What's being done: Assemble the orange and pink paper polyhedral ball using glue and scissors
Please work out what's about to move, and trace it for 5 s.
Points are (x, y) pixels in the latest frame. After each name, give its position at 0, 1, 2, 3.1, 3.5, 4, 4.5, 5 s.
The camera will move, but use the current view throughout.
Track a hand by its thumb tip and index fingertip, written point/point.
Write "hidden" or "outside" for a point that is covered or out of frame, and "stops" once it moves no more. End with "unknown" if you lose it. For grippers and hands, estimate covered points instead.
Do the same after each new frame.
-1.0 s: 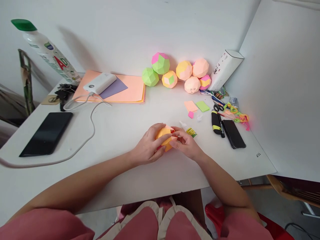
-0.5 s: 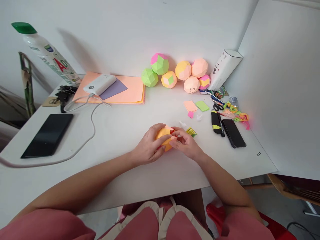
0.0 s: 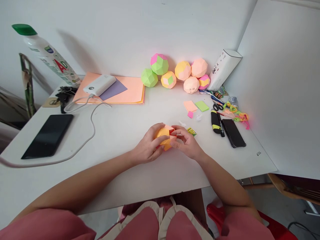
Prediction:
orange and pink paper polyhedral ball with an opening: (165, 137) (162, 138) (164, 141) (166, 144) stops
left hand: (162, 144)/(170, 138) (157, 141)/(162, 125) (161, 141)/(167, 135) (164, 146)/(166, 148) (165, 147)/(166, 149) (164, 147)/(165, 150) (166, 148)/(166, 152) (167, 148)/(166, 154)
right hand: (170, 142)/(171, 136) (168, 142)/(169, 130) (171, 144)/(167, 140) (170, 149)/(170, 149) (170, 149)/(170, 150) stops

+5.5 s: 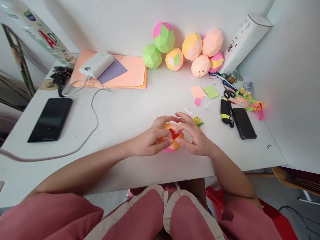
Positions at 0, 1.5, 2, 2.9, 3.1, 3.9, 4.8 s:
left hand: (171, 140)/(170, 146) (173, 143)/(169, 149) (169, 142)/(168, 150) (164, 153)/(180, 121) (166, 164)/(182, 126) (173, 152)/(172, 114) (175, 149)/(176, 120)
right hand: (177, 140)/(175, 136) (173, 141)/(173, 144) (175, 141)/(171, 143) (182, 120)/(172, 119) (182, 119)/(174, 119) (195, 107)/(193, 106) (179, 129)/(175, 128)

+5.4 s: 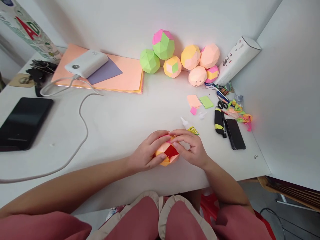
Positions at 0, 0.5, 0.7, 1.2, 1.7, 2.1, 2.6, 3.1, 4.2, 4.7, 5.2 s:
orange and pink paper polyhedral ball with an opening: (167, 151) (166, 147) (165, 147) (165, 147) (165, 149) (166, 153) (167, 151) (170, 152) (165, 145) stops
left hand: (165, 156)/(174, 137) (158, 141)/(167, 134) (158, 141)/(167, 133) (161, 143)/(169, 134) (163, 147)/(171, 136) (162, 157)/(173, 141) (164, 171)/(163, 155) (165, 156)/(162, 147) (163, 162)/(166, 126) (167, 162)/(168, 130) (165, 163)/(167, 128)
right hand: (174, 142)/(170, 144) (184, 128)/(180, 130) (178, 146)/(176, 133) (166, 157)/(167, 154) (166, 158)/(170, 159) (165, 160)/(172, 164) (165, 162)/(161, 170) (169, 169)/(161, 187) (169, 153)/(175, 155) stops

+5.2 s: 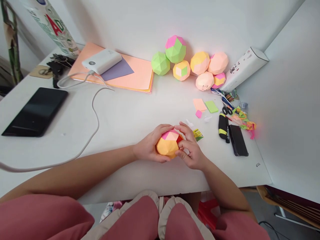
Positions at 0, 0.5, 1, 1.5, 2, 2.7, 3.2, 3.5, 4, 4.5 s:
left hand: (170, 162)/(175, 128) (171, 157)/(176, 130) (170, 157)/(178, 133) (170, 153)/(177, 131) (169, 149)/(176, 130) (167, 150)/(176, 131) (168, 151)/(177, 131) (170, 162)/(176, 131) (171, 159)/(177, 133) (170, 158)/(177, 132)
right hand: (175, 152)/(180, 153) (176, 151)/(182, 155) (174, 151)/(181, 155) (177, 145)/(180, 153) (184, 141)/(174, 142) (184, 149)/(188, 142) (176, 153)/(176, 137) (174, 154)/(175, 141) (175, 153)/(179, 143) (186, 155)/(183, 158)

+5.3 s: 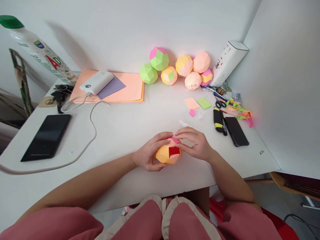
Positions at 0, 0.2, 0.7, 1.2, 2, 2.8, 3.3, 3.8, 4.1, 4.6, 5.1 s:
orange and pink paper polyhedral ball with an opening: (169, 151) (169, 151) (169, 154) (166, 156) (160, 163) (160, 168) (160, 171) (168, 159) (167, 157) (168, 153) (169, 150)
left hand: (166, 164)/(172, 141) (166, 167)/(173, 143) (165, 154)/(173, 138) (158, 153)/(169, 139) (154, 161)/(166, 145) (159, 156)/(159, 161) (162, 158)/(158, 168) (163, 156)/(164, 163) (165, 151)/(168, 155) (154, 173)/(174, 135) (168, 158)/(173, 138)
right hand: (177, 145)/(175, 140) (179, 146)/(173, 139) (179, 146)/(174, 144) (173, 149)/(168, 144) (166, 156)/(165, 156) (168, 154)/(166, 157) (168, 156)/(165, 159) (172, 141)/(166, 139) (170, 141)/(165, 142) (172, 137)/(168, 138) (180, 131)/(179, 132)

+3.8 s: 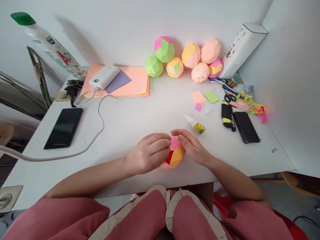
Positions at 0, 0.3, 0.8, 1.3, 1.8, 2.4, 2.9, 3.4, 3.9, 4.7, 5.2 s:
orange and pink paper polyhedral ball with an opening: (172, 153) (172, 151) (172, 147) (173, 145) (175, 147) (174, 146) (174, 146) (174, 145) (176, 147) (176, 141) (175, 140)
left hand: (167, 149)/(169, 156) (170, 145)/(173, 149) (159, 165)/(179, 130) (172, 152)/(178, 132) (178, 160)/(175, 133) (178, 159)/(174, 133) (179, 159)/(174, 134) (177, 156)/(174, 133) (175, 153)/(178, 134) (174, 155)/(177, 129) (174, 156)/(175, 125)
right hand: (177, 136)/(171, 134) (175, 135)/(169, 136) (177, 131)/(173, 133) (185, 126)/(184, 127) (186, 141)/(189, 141) (185, 141)/(186, 141) (184, 140)/(185, 141) (187, 139)/(183, 141) (184, 137)/(185, 139) (200, 110)/(200, 107) (225, 100)/(221, 100)

